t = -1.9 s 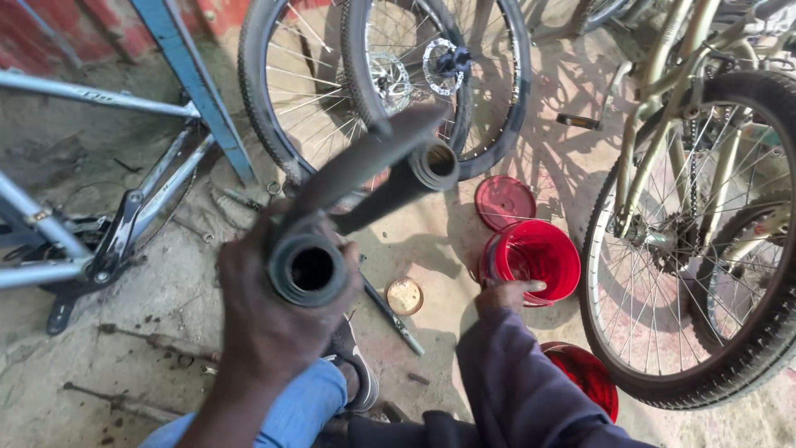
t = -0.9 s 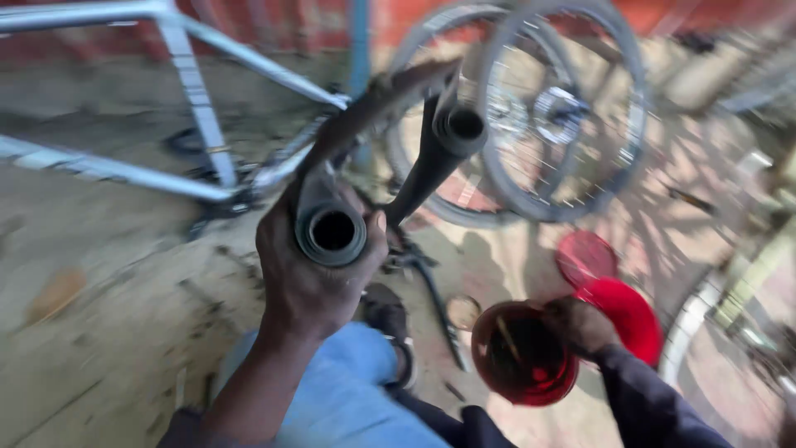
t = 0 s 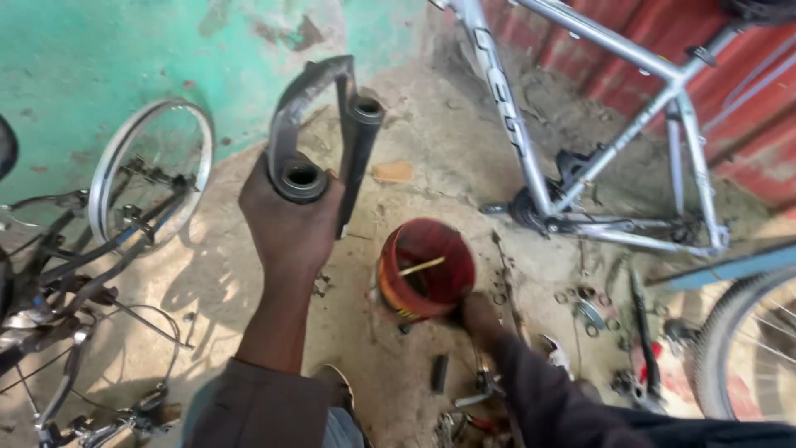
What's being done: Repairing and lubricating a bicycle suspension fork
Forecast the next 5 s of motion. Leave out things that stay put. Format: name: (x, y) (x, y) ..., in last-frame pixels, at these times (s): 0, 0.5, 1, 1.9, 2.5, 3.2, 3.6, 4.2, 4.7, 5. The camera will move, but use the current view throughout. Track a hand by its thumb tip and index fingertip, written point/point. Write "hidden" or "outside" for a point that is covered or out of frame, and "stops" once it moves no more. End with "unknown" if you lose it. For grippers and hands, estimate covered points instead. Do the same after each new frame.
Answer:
dark grey suspension fork lowers: (330, 149) (330, 130) (333, 134) (373, 163) (383, 161) (402, 218) (415, 230) (407, 231) (404, 228) (401, 227)
dirty red bucket of solvent: (425, 270) (400, 293) (434, 307) (441, 302) stops
yellow toothbrush: (422, 265) (422, 265) (422, 265) hidden hidden (450, 213) (455, 208) (453, 223) (449, 227) (452, 205)
left hand: (334, 174)/(313, 174) (331, 156)/(312, 153) (336, 163)/(321, 156) (392, 176)/(365, 173) (400, 192)/(374, 167) (412, 232)/(407, 218) (434, 241)/(433, 234) (426, 234)/(427, 231) stops
right hand: (459, 296)/(455, 301) (427, 330)/(425, 337) (462, 341)/(456, 341) (456, 340)/(461, 339) (457, 346)/(462, 347) (494, 231)/(480, 227) (498, 227)/(478, 224) (482, 233)/(483, 237) (469, 246)/(481, 256) (478, 219)/(472, 210)

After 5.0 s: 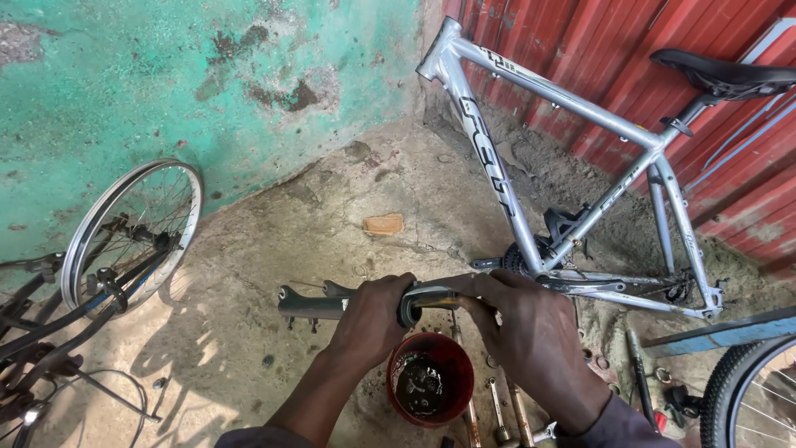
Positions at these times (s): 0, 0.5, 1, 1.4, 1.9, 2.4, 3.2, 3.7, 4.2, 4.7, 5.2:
dark grey suspension fork lowers: (388, 302) (383, 307) (384, 304) (381, 287) (374, 286) (384, 271) (394, 289) (408, 299) (407, 300) (400, 295) (398, 295)
yellow toothbrush: (440, 302) (436, 308) (432, 314) (459, 294) (446, 387) (445, 378) (441, 358) (436, 315) (434, 323) (444, 295) (442, 295)
left hand: (409, 306)/(411, 302) (401, 311)/(407, 307) (402, 306)/(403, 305) (388, 290)/(378, 278) (387, 288)/(367, 290) (391, 295)/(377, 279) (393, 321)/(389, 304) (406, 322)/(404, 309) (426, 323)/(430, 293) (419, 296)/(426, 295) (412, 307)/(413, 297)
right hand: (467, 304)/(461, 292) (472, 298)/(458, 287) (452, 325)/(452, 335) (484, 300)/(485, 302) (463, 380)/(462, 391) (461, 407)/(463, 407) (472, 361)/(461, 359) (466, 317)/(463, 317) (438, 324)/(439, 330) (443, 300)/(431, 304) (456, 293)/(460, 296)

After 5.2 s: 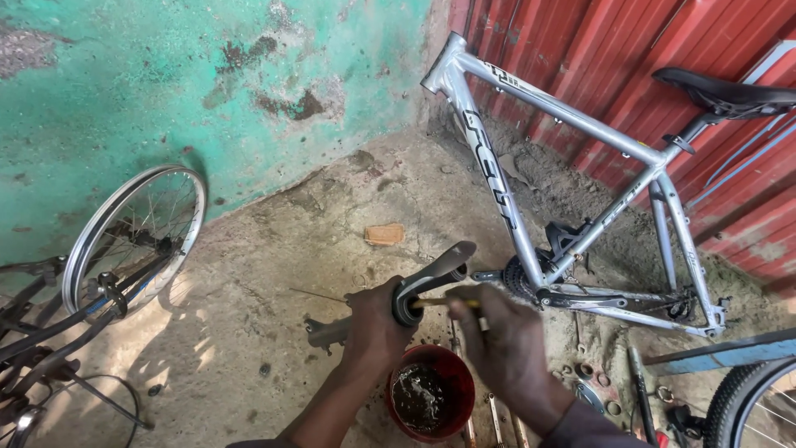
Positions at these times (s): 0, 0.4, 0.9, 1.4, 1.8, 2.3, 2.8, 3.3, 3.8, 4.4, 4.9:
dark grey suspension fork lowers: (398, 301) (399, 297) (402, 297) (406, 298) (406, 305) (398, 305) (388, 305) (370, 310) (361, 302) (373, 306) (385, 290)
yellow toothbrush: (443, 301) (451, 297) (449, 302) (458, 299) (446, 312) (435, 315) (439, 313) (433, 318) (440, 300) (475, 338) (484, 330)
left hand: (412, 313)/(413, 303) (416, 309)/(418, 294) (419, 309)/(417, 301) (419, 312)/(421, 301) (419, 313)/(418, 305) (417, 315)/(415, 315) (406, 319)/(406, 316) (398, 311)/(397, 316) (394, 305)/(398, 306) (379, 315)/(380, 291) (401, 294)/(380, 289)
right hand: (457, 299)/(461, 302) (471, 286)/(474, 300) (452, 312)/(454, 314) (476, 301)/(453, 303) (450, 325)/(441, 323) (489, 337)/(447, 327) (486, 326)/(465, 323) (468, 321)/(451, 317) (471, 300)/(488, 314) (499, 333)/(506, 332) (496, 342)/(497, 340)

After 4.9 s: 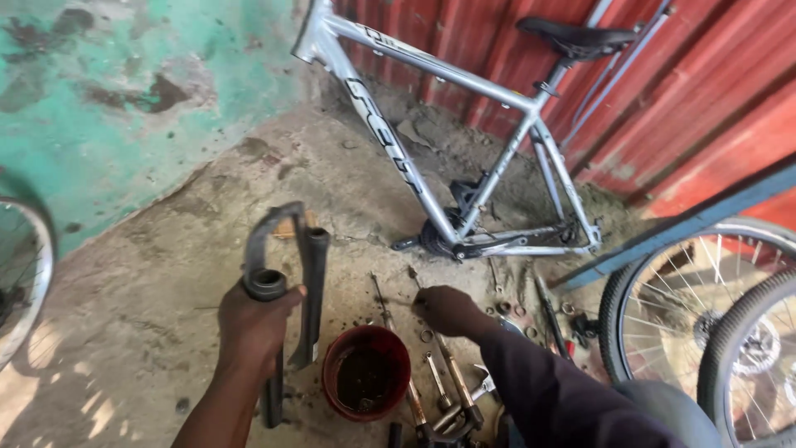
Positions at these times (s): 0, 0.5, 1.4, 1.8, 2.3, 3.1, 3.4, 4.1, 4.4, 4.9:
dark grey suspension fork lowers: (289, 292) (295, 273) (292, 279) (290, 285) (296, 275) (290, 308) (308, 315) (307, 311) (313, 307) (307, 291)
dirty red bucket of solvent: (366, 372) (366, 372) (366, 372) (366, 372) (385, 398) (359, 368) stops
yellow toothbrush: (405, 302) (466, 357) (420, 351) (395, 347) (381, 340) (342, 320) (330, 326) (330, 334) (328, 343) (325, 302)
left hand: (306, 293)/(284, 293) (301, 269)/(278, 272) (304, 277)/(284, 276) (312, 292)/(288, 285) (304, 311)/(290, 288) (292, 339)/(276, 308) (315, 346)/(310, 311) (318, 338)/(317, 312) (338, 337)/(323, 303) (335, 308)/(316, 290)
right hand: (419, 310)/(420, 308) (482, 373)/(486, 377) (486, 365)/(490, 367) (413, 349)/(420, 349) (406, 407)/(414, 405) (377, 322)/(367, 318) (375, 322)/(378, 328) (349, 324)/(348, 340) (337, 353)/(350, 350) (318, 307)/(319, 302)

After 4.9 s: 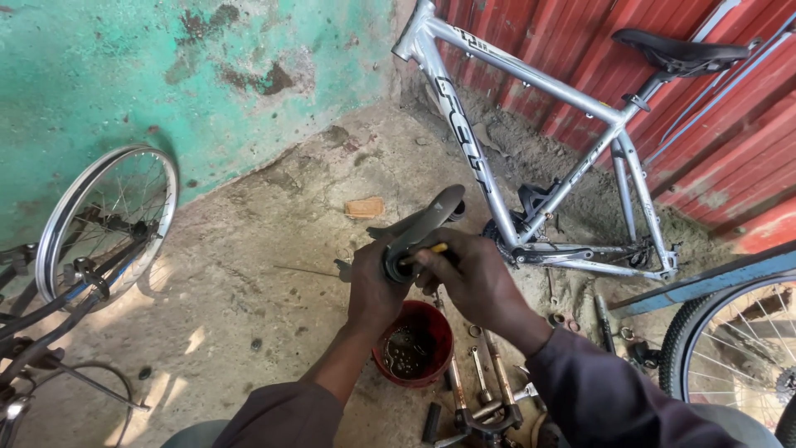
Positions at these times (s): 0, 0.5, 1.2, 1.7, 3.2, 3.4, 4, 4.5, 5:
dark grey suspension fork lowers: (404, 245) (396, 249) (379, 243) (381, 251) (378, 251) (376, 243) (366, 223) (373, 225) (396, 242)
dirty red bucket of solvent: (412, 343) (412, 343) (412, 343) (412, 343) (420, 326) (417, 327) (414, 338) (413, 344) (424, 334)
left hand: (425, 265)/(413, 245) (417, 263)/(406, 245) (385, 252)/(370, 236) (393, 258)/(376, 250) (395, 258)/(374, 252) (391, 257)/(373, 251) (377, 231)/(349, 225) (375, 250)/(358, 229) (391, 238)/(372, 221)
right hand: (420, 255)/(419, 254) (423, 255)/(426, 250) (509, 335)/(507, 354) (504, 370)/(522, 397) (441, 315)/(439, 319) (438, 329)/(437, 332) (446, 344)/(446, 344) (443, 372)/(444, 365) (436, 360)/(439, 368)

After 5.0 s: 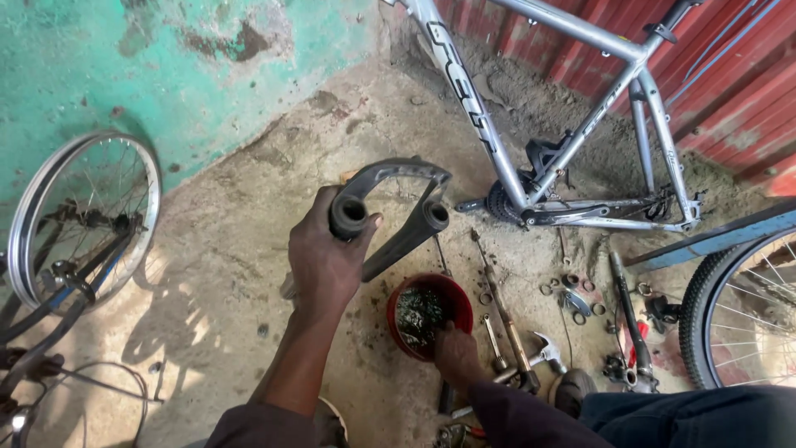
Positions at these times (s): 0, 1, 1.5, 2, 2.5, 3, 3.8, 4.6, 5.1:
dark grey suspension fork lowers: (383, 227) (357, 248) (367, 254) (387, 261) (387, 260) (381, 255) (398, 276) (373, 298) (376, 282)
yellow toothbrush: hidden (423, 305) (448, 202) (469, 183) (454, 184) (454, 183) (435, 186) (427, 206) (426, 219)
left hand: (376, 222)/(353, 205) (346, 234)/(333, 222) (339, 235)/(330, 228) (361, 228)/(358, 229) (364, 231)/(359, 224) (359, 226)/(349, 222) (386, 243)/(372, 231) (378, 248)/(372, 233) (366, 241)/(356, 229)
right hand: (441, 336)/(444, 343) (450, 303)/(449, 295) (498, 205)/(488, 203) (511, 190)/(510, 185) (498, 192)/(486, 187) (493, 202)/(482, 197) (474, 197)/(466, 190) (473, 199)/(468, 198) (465, 224)/(462, 220)

